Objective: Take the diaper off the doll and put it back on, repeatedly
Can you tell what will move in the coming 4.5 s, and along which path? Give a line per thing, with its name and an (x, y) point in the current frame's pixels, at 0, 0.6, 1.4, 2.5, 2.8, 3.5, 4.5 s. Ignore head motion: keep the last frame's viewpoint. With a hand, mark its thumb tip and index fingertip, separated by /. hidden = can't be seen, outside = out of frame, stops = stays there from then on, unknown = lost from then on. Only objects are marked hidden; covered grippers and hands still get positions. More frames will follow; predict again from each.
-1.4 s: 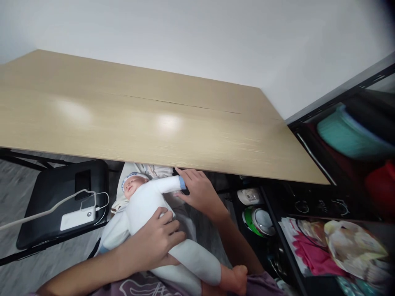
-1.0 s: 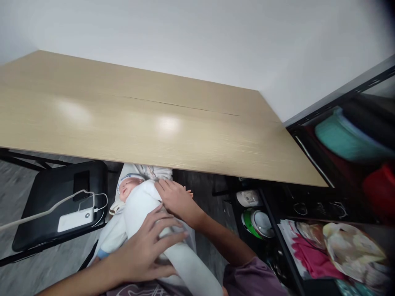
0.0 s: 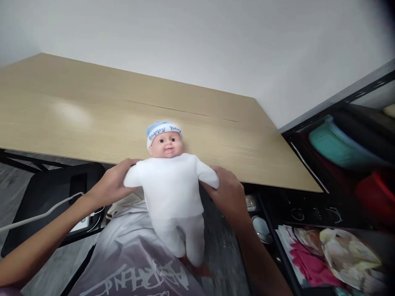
baby doll in white outfit: (173, 196) (174, 163) (172, 107) (173, 98) stops
white disposable diaper: (163, 178) (163, 178) (163, 178) (163, 178) (163, 178) (175, 229) (171, 181)
left hand: (140, 184)/(141, 165) (147, 151)/(141, 146) (154, 103)/(147, 99) (142, 107)/(132, 95) (139, 131)/(135, 122) (162, 214)/(164, 207) unknown
right hand: (203, 177)/(206, 174) (196, 158)/(202, 160) (189, 111)/(196, 109) (196, 118)/(206, 110) (193, 145)/(198, 138) (181, 212)/(178, 202) (178, 181)/(182, 168)

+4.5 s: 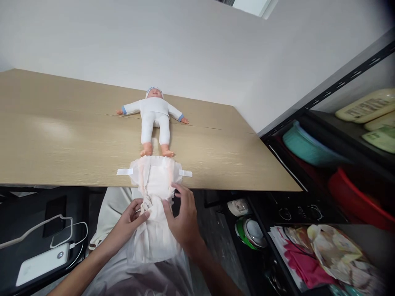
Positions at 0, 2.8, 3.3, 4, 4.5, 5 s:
white disposable diaper: (157, 201) (152, 136) (153, 138) (153, 125) (153, 118) (154, 129)

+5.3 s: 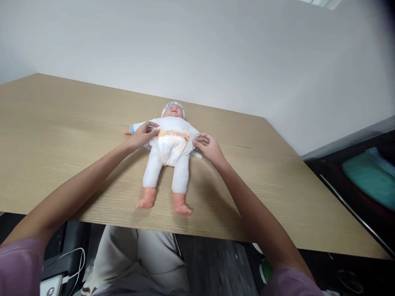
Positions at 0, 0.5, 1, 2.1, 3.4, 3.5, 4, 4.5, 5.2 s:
left hand: (161, 132)/(158, 128) (182, 136)/(185, 135) (191, 155)/(189, 141) (182, 144)/(187, 120) (156, 132)/(150, 138) (160, 133)/(156, 138) (157, 124)/(155, 124) (159, 133)/(157, 130) (153, 138)/(164, 134)
right hand: (191, 141)/(196, 138) (193, 157)/(188, 152) (197, 154)/(203, 156) (184, 151)/(180, 136) (150, 139)/(152, 122) (150, 138)/(153, 120) (158, 131)/(159, 115) (158, 134)/(157, 116) (170, 122)/(169, 114)

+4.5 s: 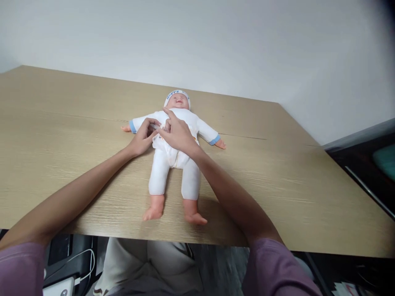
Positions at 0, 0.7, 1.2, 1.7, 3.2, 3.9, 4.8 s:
left hand: (162, 129)/(159, 125) (155, 136)/(168, 130) (163, 182)/(168, 171) (173, 168)/(159, 166) (168, 160)/(155, 153) (172, 162)/(168, 158) (163, 163)/(168, 157)
right hand: (161, 130)/(158, 109) (175, 115)/(173, 105) (180, 157)/(179, 155) (183, 168)/(185, 166) (186, 164)/(193, 163) (180, 165)/(184, 169) (190, 167)/(190, 162)

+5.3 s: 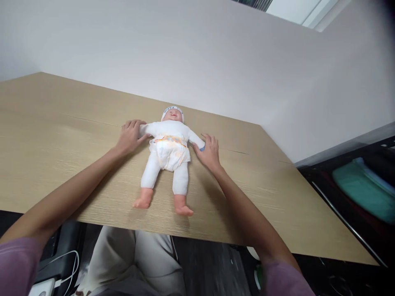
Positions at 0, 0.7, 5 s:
baby doll in white outfit: (170, 140) (180, 158) (162, 270)
white disposable diaper: (170, 154) (188, 174) (186, 294)
left hand: (151, 134)/(146, 127) (157, 153)/(146, 148) (63, 228)/(71, 225)
right hand: (194, 143)/(200, 136) (198, 154)/(197, 150) (84, 213)/(79, 217)

